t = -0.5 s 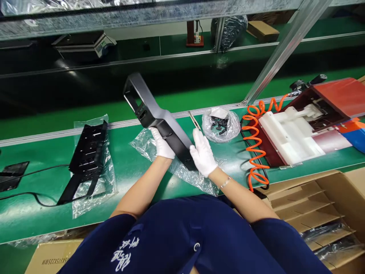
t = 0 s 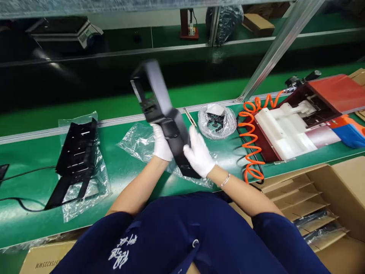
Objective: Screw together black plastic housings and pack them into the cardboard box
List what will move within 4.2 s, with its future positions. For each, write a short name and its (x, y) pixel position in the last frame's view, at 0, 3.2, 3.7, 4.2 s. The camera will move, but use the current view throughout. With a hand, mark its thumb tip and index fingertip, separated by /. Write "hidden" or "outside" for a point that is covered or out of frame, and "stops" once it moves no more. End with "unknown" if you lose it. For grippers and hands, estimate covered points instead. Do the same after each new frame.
black plastic housing: (168, 124) hidden (139, 109) hidden
right hand: (183, 144)/(187, 125) (197, 139)/(198, 164) (218, 140)/(209, 155) (239, 136)/(222, 147)

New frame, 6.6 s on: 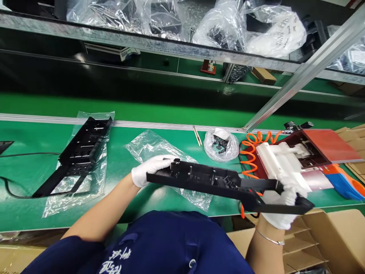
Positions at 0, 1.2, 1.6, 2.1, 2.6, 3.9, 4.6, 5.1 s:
black plastic housing: (225, 185) (259, 180) (250, 191) (234, 194) (223, 193) (211, 185) (184, 168) (185, 157)
clear plastic bag: (165, 160) (155, 147) (155, 146) (155, 146) (154, 144) (159, 140) (165, 156) (178, 151)
left hand: (175, 156)/(177, 161) (190, 157)/(183, 150) (188, 163)/(186, 166) (188, 165)/(185, 171) (184, 164)/(181, 170) (182, 158)/(177, 164) (205, 175)/(200, 183) (206, 185)/(199, 192)
right hand: (273, 179)/(269, 172) (309, 225)/(318, 224) (298, 225)/(303, 216) (277, 208)/(277, 201) (265, 204)/(264, 196) (248, 195)/(249, 188) (221, 183)/(223, 174) (214, 176)/(218, 168)

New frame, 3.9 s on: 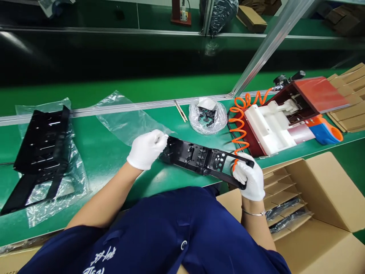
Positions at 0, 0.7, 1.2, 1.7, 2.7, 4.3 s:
black plastic housing: (201, 160) (170, 149) (169, 137) (160, 136) (178, 128) (154, 156)
clear plastic bag: (130, 123) (143, 140) (159, 133) (155, 132) (175, 124) (151, 155)
left hand: (165, 139)/(162, 146) (193, 152)/(189, 160) (196, 160)/(190, 168) (197, 162)/(194, 168) (167, 133)/(165, 112) (115, 149)/(146, 144)
right hand: (238, 162)/(239, 155) (209, 156)/(212, 147) (203, 151)/(208, 142) unknown

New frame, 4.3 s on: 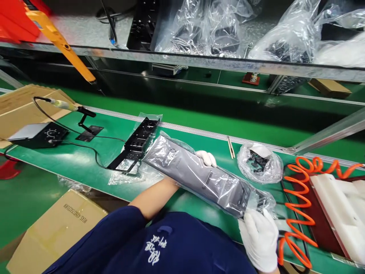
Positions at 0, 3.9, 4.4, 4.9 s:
black plastic housing: (135, 143) (209, 154) hidden hidden
clear plastic bag: (136, 161) (136, 161) (137, 151) (196, 156)
left hand: (192, 163)/(205, 167) (202, 150)/(200, 142) (163, 142)/(157, 139) (212, 153)/(209, 153)
right hand: (245, 213)/(241, 215) (224, 193)/(227, 179) unknown

